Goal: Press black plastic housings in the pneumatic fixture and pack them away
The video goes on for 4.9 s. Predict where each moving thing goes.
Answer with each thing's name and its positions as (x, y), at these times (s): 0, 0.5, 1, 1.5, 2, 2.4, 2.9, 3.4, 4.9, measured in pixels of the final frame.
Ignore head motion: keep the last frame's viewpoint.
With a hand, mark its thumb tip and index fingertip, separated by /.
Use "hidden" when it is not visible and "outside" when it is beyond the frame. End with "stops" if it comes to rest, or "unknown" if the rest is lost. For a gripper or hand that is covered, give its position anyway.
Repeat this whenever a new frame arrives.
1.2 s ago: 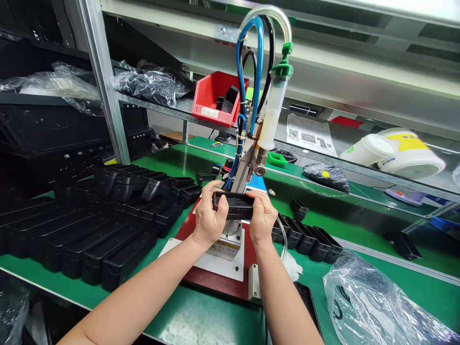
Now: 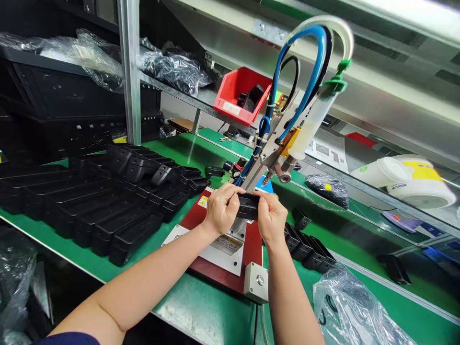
black plastic housing: (244, 206) (245, 202) (260, 224) (187, 220) (136, 200) (130, 199) (131, 202) stops
left hand: (235, 193)/(245, 193) (235, 192)/(237, 190) (241, 225)/(243, 213) (169, 235)/(165, 223) (127, 206)/(120, 201) (133, 201)/(125, 193) (134, 207)/(125, 189) (134, 206)/(124, 192) (168, 174)/(159, 167)
right hand: (263, 197)/(250, 193) (275, 197)/(258, 195) (299, 223)/(276, 213) (255, 261)/(243, 243) (218, 301)/(213, 295) (215, 297)/(210, 294) (213, 299)/(208, 296) stops

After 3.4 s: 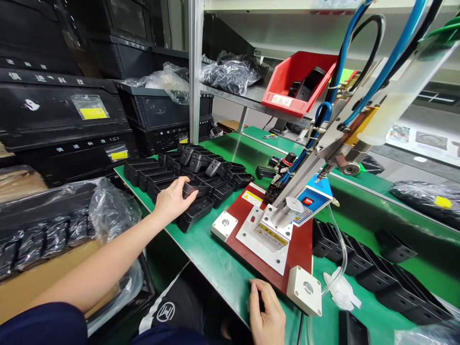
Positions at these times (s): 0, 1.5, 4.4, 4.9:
left hand: (195, 192)/(189, 180) (218, 169)/(211, 163) (241, 176)/(240, 170) (245, 184)/(242, 179)

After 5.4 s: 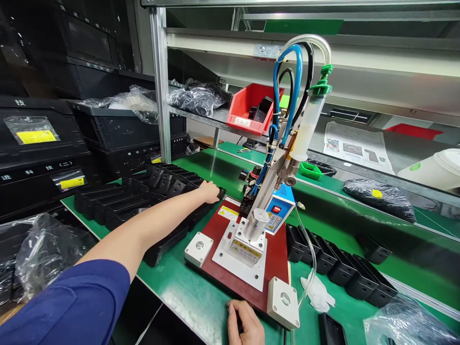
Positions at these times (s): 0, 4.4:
left hand: (219, 200)/(216, 194) outside
right hand: (232, 307)/(226, 310) (224, 316)/(226, 310)

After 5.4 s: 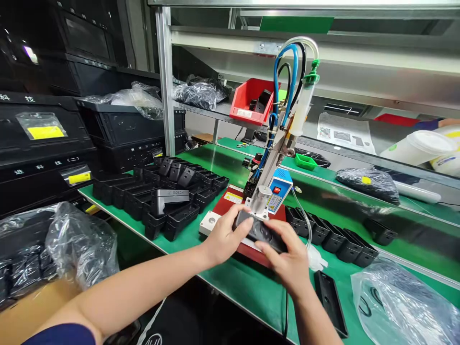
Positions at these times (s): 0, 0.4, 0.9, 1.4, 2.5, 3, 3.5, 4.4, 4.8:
black plastic housing: (259, 232) (270, 188) (265, 188) (261, 192) (264, 193) (264, 193) (264, 193) (259, 189) (259, 188)
black rubber ring: hidden hidden hidden hidden hidden (363, 309) (289, 206) hidden hidden
left hand: (250, 219)/(251, 212) (261, 178)/(259, 179) (255, 182)/(255, 182) (253, 181)/(257, 183) (212, 235)/(214, 229) (211, 233)/(214, 230) stops
right hand: (258, 240)/(264, 223) (271, 188)/(272, 183) (274, 183)/(266, 184) (275, 187)/(267, 186) (381, 311)/(377, 315) (364, 312)/(366, 323) (296, 214)/(294, 217) (265, 190)/(265, 191) (259, 191)/(262, 182)

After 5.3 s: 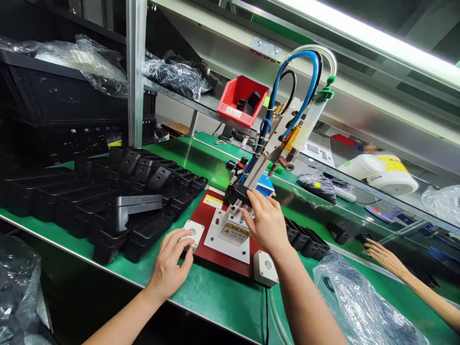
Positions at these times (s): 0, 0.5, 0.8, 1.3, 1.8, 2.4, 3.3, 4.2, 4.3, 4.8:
black plastic housing: (246, 196) (253, 202) stops
left hand: (188, 248)/(195, 243) (189, 248)/(195, 241) (191, 248)/(196, 241) (197, 243)/(197, 236) stops
right hand: (243, 208)/(246, 192) (266, 255)/(265, 243) (264, 274)/(264, 262) (266, 270)/(266, 268) (269, 277)/(268, 269) stops

